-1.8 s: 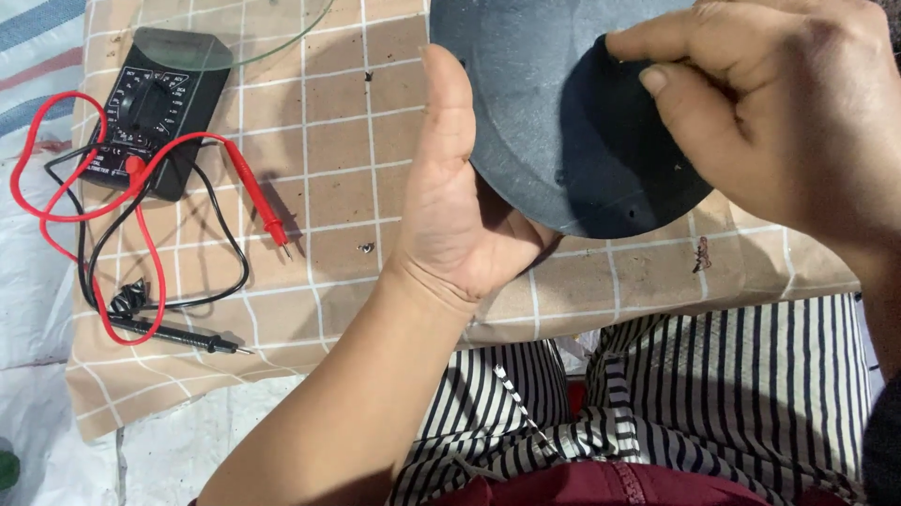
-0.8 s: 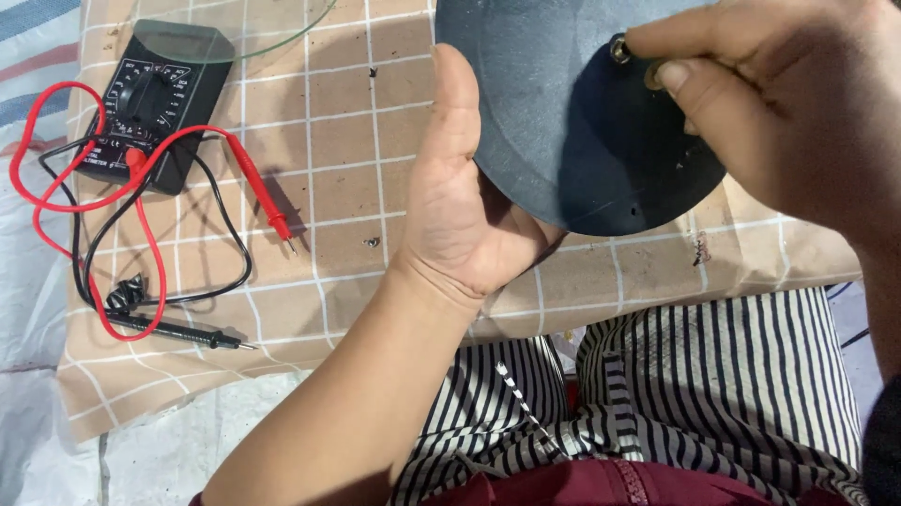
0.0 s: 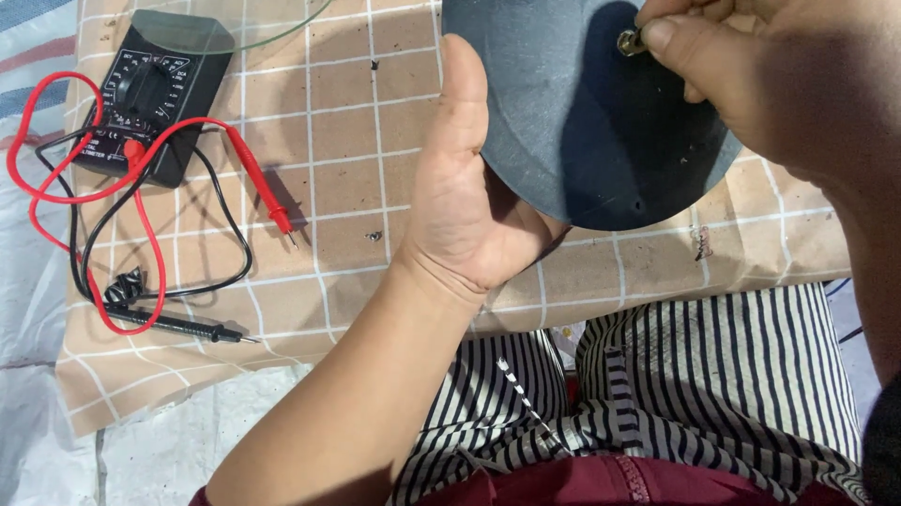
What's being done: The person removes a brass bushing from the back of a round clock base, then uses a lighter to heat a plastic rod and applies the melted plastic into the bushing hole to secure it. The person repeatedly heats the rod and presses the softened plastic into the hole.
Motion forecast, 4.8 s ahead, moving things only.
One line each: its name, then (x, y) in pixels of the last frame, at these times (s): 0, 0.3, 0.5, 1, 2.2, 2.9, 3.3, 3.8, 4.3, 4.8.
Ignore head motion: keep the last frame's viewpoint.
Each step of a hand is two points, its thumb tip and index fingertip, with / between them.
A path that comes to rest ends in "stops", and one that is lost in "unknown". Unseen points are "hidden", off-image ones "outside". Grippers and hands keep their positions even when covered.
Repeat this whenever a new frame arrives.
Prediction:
round black clock base: (605, 59) (607, 61) (607, 60) (600, 56) (596, 48) (596, 52) (598, 52) (602, 55) (602, 56) (562, 42)
small brass bushing: (628, 42) (626, 44) (623, 43) (616, 40) (605, 34) (608, 37) (608, 39) (618, 39) (612, 39) (628, 87)
flat brass washer: (641, 38) (632, 41) (626, 42) (626, 56) hidden hidden hidden hidden hidden hidden
left hand: (454, 47)/(599, 29) (458, 47)/(594, 29) (458, 49)/(589, 29) (446, 47)/(576, 30) (430, 48)/(565, 22) (433, 51)/(573, 30) (435, 49)/(577, 29) (437, 50)/(582, 33) (438, 57)/(582, 31) (404, 57)/(527, 22)
right hand: (657, 24)/(646, 11) (644, 20)/(637, 23) (635, 30)/(644, 17) (640, 31)/(638, 35) (643, 105)/(685, 99) (651, 88)/(619, 37) (646, 98)/(612, 38) (650, 73)/(632, 23) (644, 86)/(621, 35) (779, 17)/(766, 49)

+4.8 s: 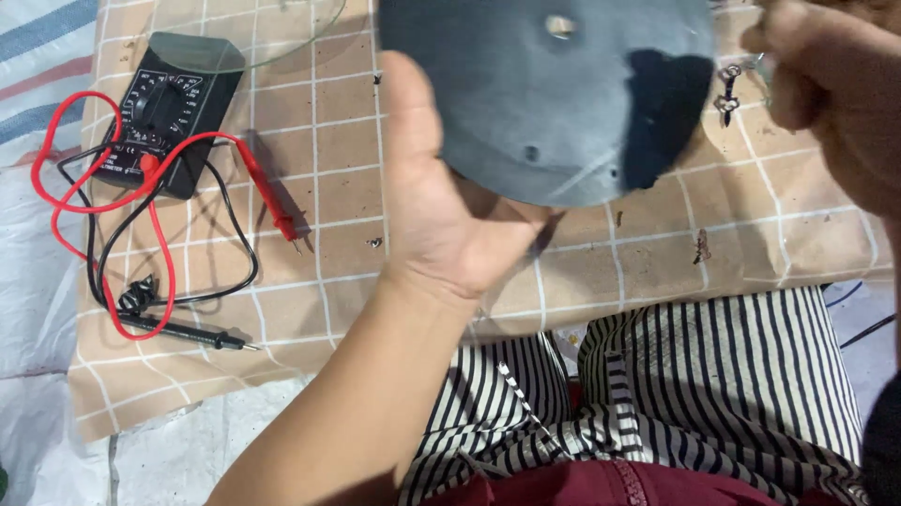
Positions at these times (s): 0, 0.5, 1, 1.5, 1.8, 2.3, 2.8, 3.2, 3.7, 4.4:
round black clock base: (549, 49) (386, 10) (520, 34) (565, 33) (586, 44) (631, 87) (632, 93) (631, 99) (633, 109) (642, 115)
small brass bushing: (620, 91) (635, 125) hidden hidden hidden hidden (655, 70) (659, 72) hidden hidden
left hand: (396, 67)/(517, 31) (203, 41)/outside (305, 78)/(448, 19) (325, 39)/(458, 0) (355, 30)/outside (463, 58)/(615, 35) (459, 77)/(623, 43) (455, 84)/(621, 37) (490, 110)/(656, 61) (535, 102)/(667, 62)
right hand: (768, 20)/(757, 51) (682, 98)/(691, 97) (695, 110)/(695, 105) (709, 74)/(699, 84) (837, 3)/(806, 6) (717, 38)/(706, 47) (647, 83)/(655, 40) (655, 75)/(673, 68) (664, 99)/(693, 88) (684, 98)/(701, 98)

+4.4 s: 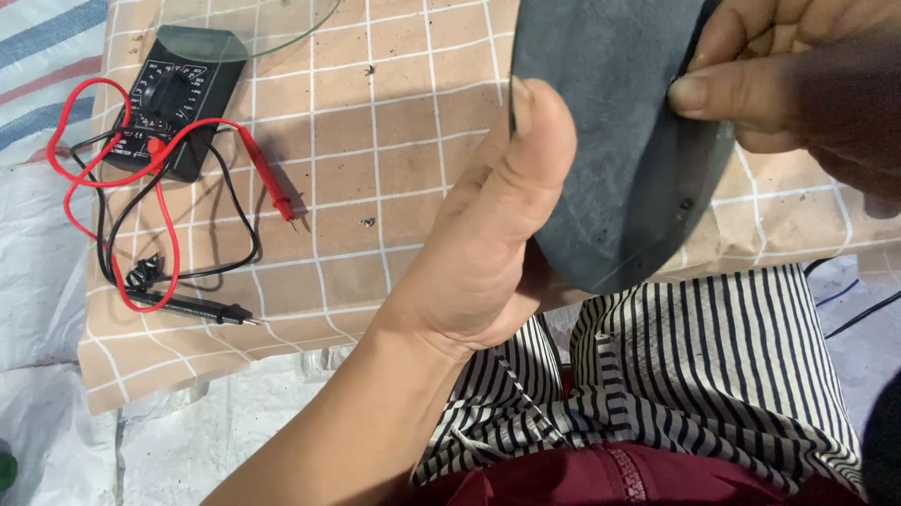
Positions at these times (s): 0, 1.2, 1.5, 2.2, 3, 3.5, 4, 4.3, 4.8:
round black clock base: (631, 101) (639, 97) (639, 100) (640, 99) (621, 104) (624, 105) (627, 92) (631, 95) (622, 84)
small brass bushing: hidden (666, 87) (664, 89) (670, 85) (651, 88) (654, 88) (654, 79) (657, 84) (649, 75)
flat brass washer: hidden hidden hidden hidden (667, 83) (667, 87) (658, 74) (659, 83) (653, 70)
left hand: (527, 85)/(657, 54) (465, 43)/(636, 31) (454, 47)/(635, 40) (445, 48)/(623, 31) (417, 49)/(613, 39) (423, 50)/(613, 31) (424, 36)/(617, 8) (439, 46)/(625, 10) (446, 27)/(639, 19)
right hand: (678, 92)/(694, 92) (757, 54)/(730, 30) (746, 56)/(716, 38) (705, 88)/(670, 46) (699, 70)/(671, 70) (692, 73)/(665, 70) (669, 76)/(666, 65) (675, 81)/(672, 74) (673, 71)/(671, 72)

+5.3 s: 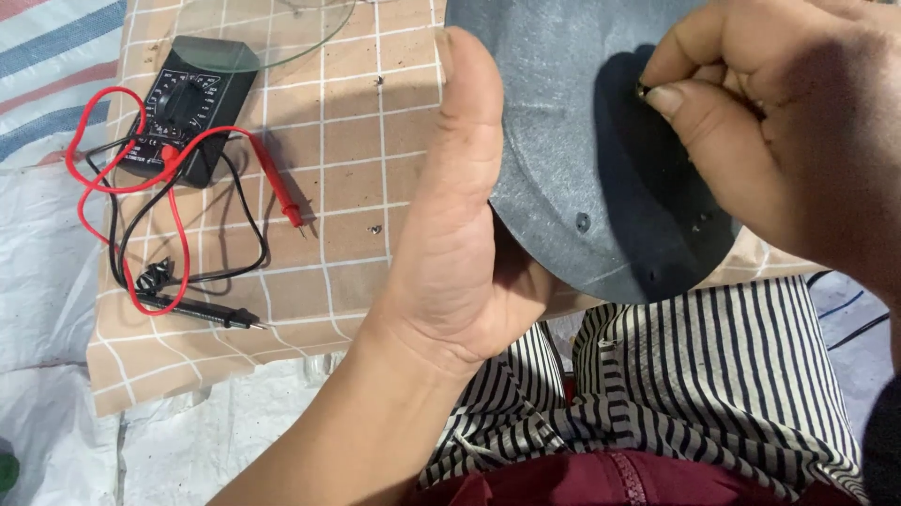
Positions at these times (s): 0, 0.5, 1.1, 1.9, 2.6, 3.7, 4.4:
round black clock base: (612, 104) (608, 103) (611, 101) (617, 98) (609, 107) (625, 102) (634, 96)
small brass bushing: (643, 90) (643, 86) (643, 87) (653, 87) hidden (654, 84) (667, 77)
flat brass washer: (645, 89) (644, 83) (645, 85) (654, 85) (649, 86) hidden (702, 66)
left hand: (453, 45)/(636, 58) (455, 46)/(627, 42) (465, 30)/(644, 46) (455, 50)/(624, 30) (448, 62)/(620, 35) (413, 49)/(589, 32) (420, 47)/(619, 30)
right hand: (658, 90)/(660, 91) (661, 87)/(659, 77) (654, 87)/(662, 82) (671, 88)/(675, 75) (661, 91)/(661, 91) (753, 39)/(731, 32) (735, 44)/(711, 39)

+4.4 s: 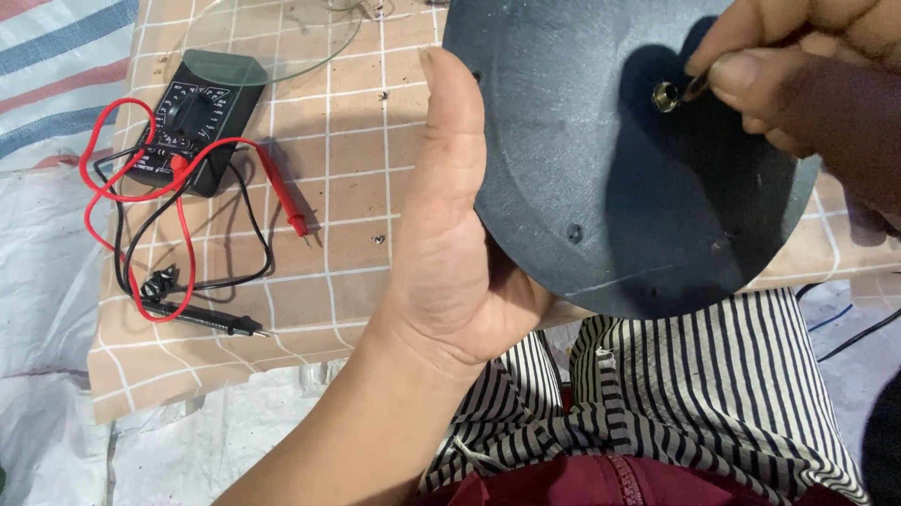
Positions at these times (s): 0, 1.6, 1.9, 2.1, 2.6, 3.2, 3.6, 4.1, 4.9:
round black clock base: (633, 112) (522, 101) (458, 82) (431, 74) (255, 79) (191, 100) (229, 110) (453, 154) (490, 169)
small brass bushing: (664, 96) (527, 90) (458, 72) (431, 62) hidden hidden hidden (461, 142) (499, 160)
flat brass washer: (695, 86) (527, 90) (458, 72) (431, 62) hidden hidden hidden (461, 142) (499, 160)
left hand: (437, 65)/(619, 52) (352, 103)/(484, 43) (293, 111)/(380, 51) (266, 108)/(349, 42) (121, 110)/(177, 35) (79, 127)/(119, 56) (86, 148)/(141, 64) (287, 155)/(433, 81) (346, 158)/(487, 108)

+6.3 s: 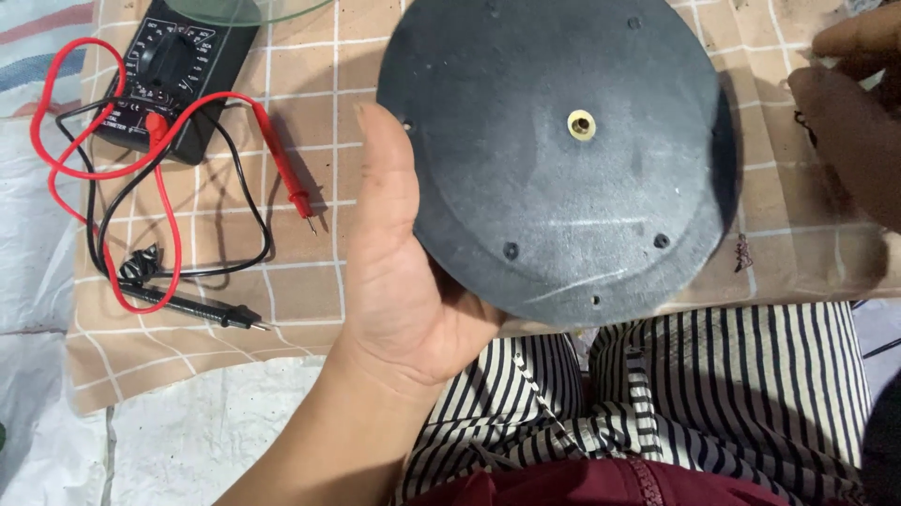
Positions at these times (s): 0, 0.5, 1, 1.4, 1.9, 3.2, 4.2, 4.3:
round black clock base: (560, 141) outside outside (674, 37) (640, 122) (640, 113) (621, 121) (621, 122)
small brass bushing: (580, 125) outside outside outside hidden hidden (617, 113) (618, 114)
flat brass washer: (580, 125) outside hidden hidden hidden hidden (617, 113) (618, 114)
right hand: (809, 75)/(824, 37) outside unknown

